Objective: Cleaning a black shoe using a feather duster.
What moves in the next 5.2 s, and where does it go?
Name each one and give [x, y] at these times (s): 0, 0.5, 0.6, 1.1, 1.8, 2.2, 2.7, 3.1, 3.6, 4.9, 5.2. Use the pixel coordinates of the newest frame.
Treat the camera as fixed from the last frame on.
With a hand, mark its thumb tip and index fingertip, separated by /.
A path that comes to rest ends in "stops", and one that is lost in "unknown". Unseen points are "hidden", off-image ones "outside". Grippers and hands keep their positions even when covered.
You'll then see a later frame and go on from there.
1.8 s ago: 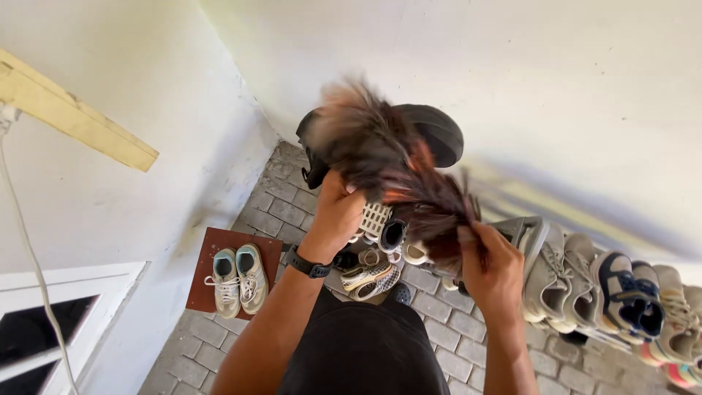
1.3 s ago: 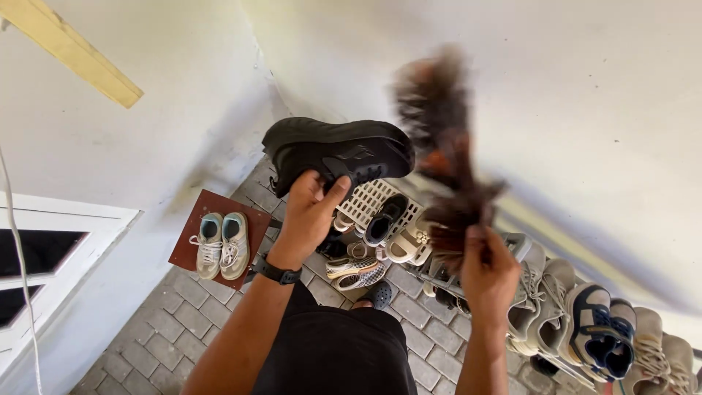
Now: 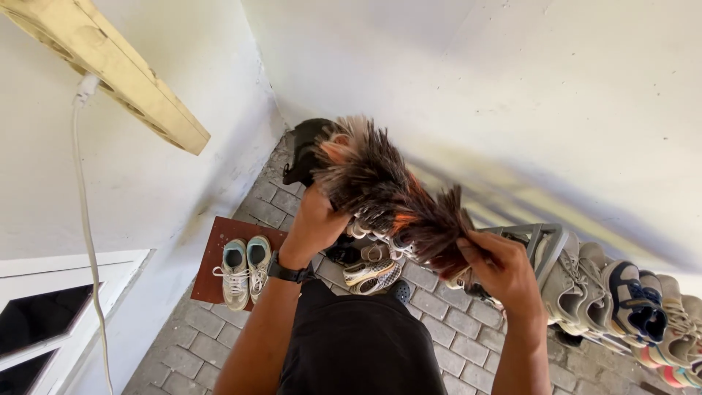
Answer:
black sneaker: [335, 170] [358, 171] [360, 169] [394, 192] [418, 169] [411, 149] [396, 138] [407, 151] [419, 150] [426, 162] [430, 172]
brown and orange feather duster: [400, 203] [439, 197] [458, 191] [421, 180] [484, 156] [485, 152] [460, 154] [420, 160] [419, 171] [527, 163] [461, 175]
left hand: [360, 197]/[365, 193] [372, 204]/[359, 194] [370, 201]/[351, 203] [404, 213]/[399, 206] [434, 203]/[418, 201] [401, 155]/[392, 184] [403, 155]/[402, 173] [388, 173]/[386, 188] [396, 169]/[412, 169] [415, 182]/[409, 201] [425, 189]/[423, 198]
right hand: [460, 245]/[459, 232] [491, 242]/[487, 242] [498, 245]/[496, 248] [486, 235]/[485, 227] [501, 230]/[503, 222] [507, 222]/[509, 215] [494, 215]/[491, 212] [482, 211]/[481, 203] [471, 222]/[466, 220] [524, 237]/[530, 226] [510, 246]/[509, 238]

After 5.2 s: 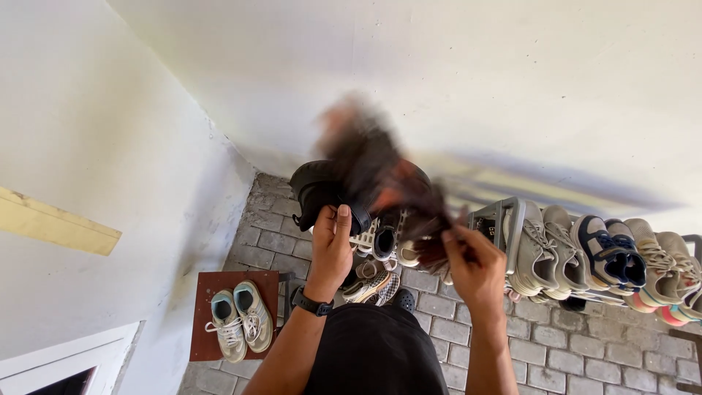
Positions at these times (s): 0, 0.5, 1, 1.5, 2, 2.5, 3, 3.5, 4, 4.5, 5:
black sneaker: [349, 192] [345, 194] [367, 198] [331, 191] [358, 233] [374, 252] [360, 245] [347, 212] [336, 198] [310, 179] [303, 184]
brown and orange feather duster: [389, 184] [438, 159] [381, 204] [413, 219] [368, 214] [350, 195] [349, 198] [373, 166] [345, 195] [399, 155] [343, 186]
left hand: [345, 210]/[354, 217] [341, 211]/[344, 227] [368, 229]/[363, 227] [353, 212]/[348, 210] [364, 235]/[361, 241] [388, 258]/[374, 226] [376, 247]/[371, 231] [367, 231]/[349, 227] [348, 219]/[344, 216] [300, 202]/[309, 203] [290, 199]/[302, 188]
right hand: [450, 240]/[450, 231] [465, 233]/[468, 223] [447, 253]/[446, 243] [477, 264]/[474, 251] [439, 252]/[434, 237] [415, 238]/[413, 219] [410, 243]/[408, 226] [427, 227]/[427, 219] [404, 232]/[403, 226] [418, 226]/[418, 219] [407, 231]/[410, 222]

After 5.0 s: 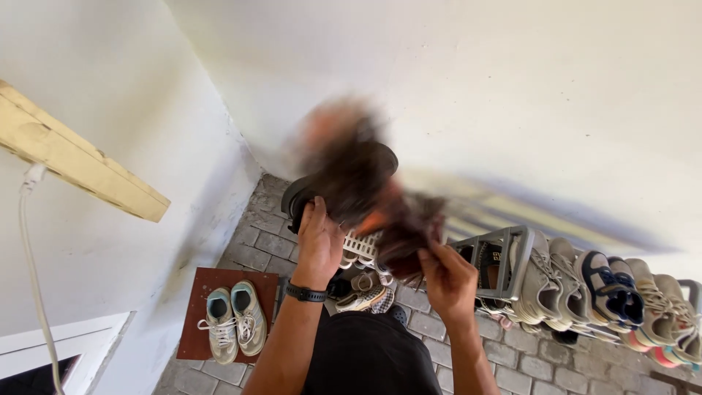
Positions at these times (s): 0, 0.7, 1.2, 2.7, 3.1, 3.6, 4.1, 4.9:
black sneaker: [338, 184] [333, 186] [344, 196] [388, 219] [337, 207] [375, 243] [338, 221] [364, 207]
brown and orange feather duster: [375, 192] [391, 178] [392, 188] [370, 203] [391, 234] [354, 210] [370, 226] [390, 220]
left hand: [323, 197]/[335, 189] [323, 199]/[331, 195] [347, 218]/[353, 212] [395, 245]/[399, 245] [337, 227]/[342, 221] [372, 257]/[374, 259] [348, 243]/[337, 254] [359, 223]/[353, 222]
right hand: [434, 244]/[437, 236] [437, 236]/[435, 233] [447, 245]/[442, 242] [440, 259]/[438, 244] [460, 275]/[456, 262] [420, 255]/[423, 239] [433, 275]/[430, 267] [447, 265]/[447, 261]

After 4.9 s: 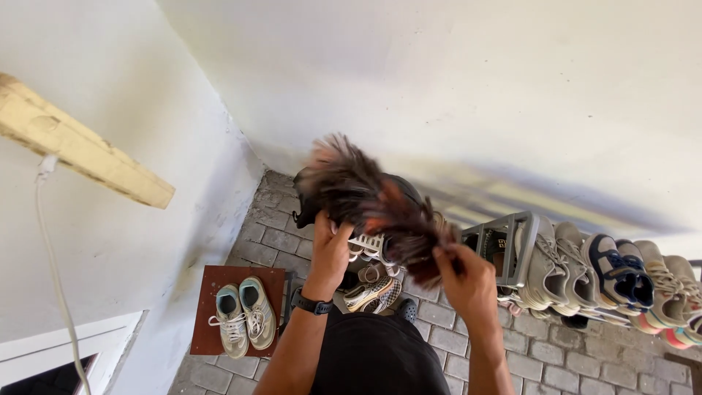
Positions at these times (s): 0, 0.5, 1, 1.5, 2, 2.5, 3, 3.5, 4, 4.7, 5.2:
black sneaker: [356, 200] [351, 195] [346, 191] [356, 196] [342, 199] [353, 196] [378, 200] [380, 216] [357, 215] [353, 227] [362, 244]
brown and orange feather duster: [384, 211] [410, 196] [460, 179] [451, 164] [368, 189] [419, 177] [468, 186] [399, 210] [395, 230] [390, 232] [396, 200]
left hand: [352, 215]/[347, 215] [351, 206]/[347, 218] [344, 203]/[340, 201] [336, 199]/[345, 196] [350, 211]/[346, 210] [374, 220]/[368, 221] [395, 228]/[391, 227] [394, 230]/[391, 235] [355, 225]/[352, 241] [350, 224]/[350, 239] [379, 226]/[363, 226]
right hand: [442, 251]/[443, 247] [456, 252]/[452, 250] [452, 231]/[444, 234] [445, 233]/[439, 229] [428, 229]/[426, 222] [456, 231]/[452, 231] [482, 250]/[480, 247] [445, 268]/[442, 257] [452, 280]/[455, 268] [449, 267]/[451, 268] [456, 237]/[452, 237]

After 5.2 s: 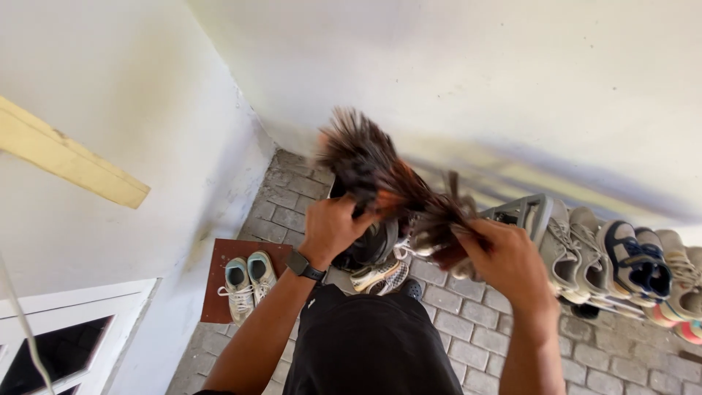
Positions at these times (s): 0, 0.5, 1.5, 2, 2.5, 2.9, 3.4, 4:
black sneaker: [362, 233] [361, 224] [349, 213] [304, 184] [356, 179] [364, 175] [380, 167] [376, 178]
brown and orange feather duster: [397, 190] [400, 186] [371, 180] [412, 211] [458, 167] [465, 167] [440, 160] [462, 161]
left hand: [379, 215]/[363, 214] [369, 213]/[357, 215] [324, 190]/[319, 217] [262, 183]/[276, 194] [335, 178]/[339, 204] [362, 184]/[361, 199] [393, 186]/[390, 196] [380, 195]/[376, 207]
right hand: [457, 232]/[453, 232] [471, 227]/[468, 234] [417, 243]/[420, 251] [458, 261]/[455, 266] [465, 235]/[458, 241] [469, 227]/[469, 227] [472, 224]/[467, 226] [478, 225]/[475, 227]

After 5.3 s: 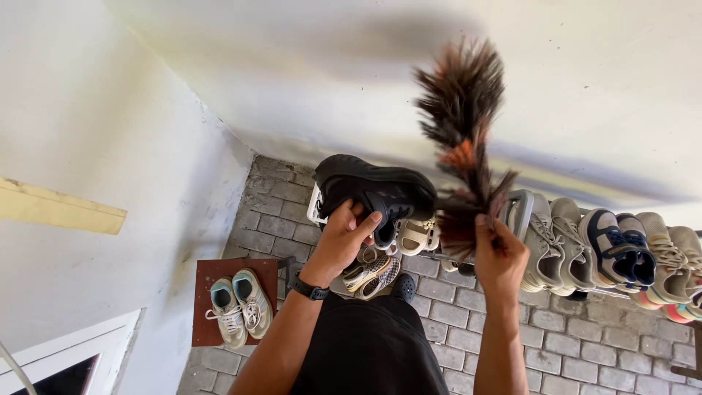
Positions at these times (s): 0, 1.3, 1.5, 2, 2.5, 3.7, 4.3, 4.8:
black sneaker: [373, 192] [373, 214] [370, 213] [342, 209] [352, 220] [384, 215] [365, 207] [380, 227]
brown and orange feather duster: [466, 154] [349, 210] [361, 198] [389, 191] [461, 187] [460, 192] [483, 203] [373, 227]
left hand: [378, 215]/[375, 213] [351, 230]/[349, 227] [360, 228]/[361, 234] [340, 228]/[341, 225] [338, 230]/[340, 240] [359, 234]/[360, 237] [365, 238]/[365, 245] [379, 256]/[383, 253]
right hand: [476, 224]/[472, 226] [415, 250]/[414, 247] [419, 243]/[417, 242] [431, 253]/[426, 251] [446, 255]/[436, 261] [469, 267]/[464, 275] [496, 274]/[493, 272] [444, 269]/[441, 266]

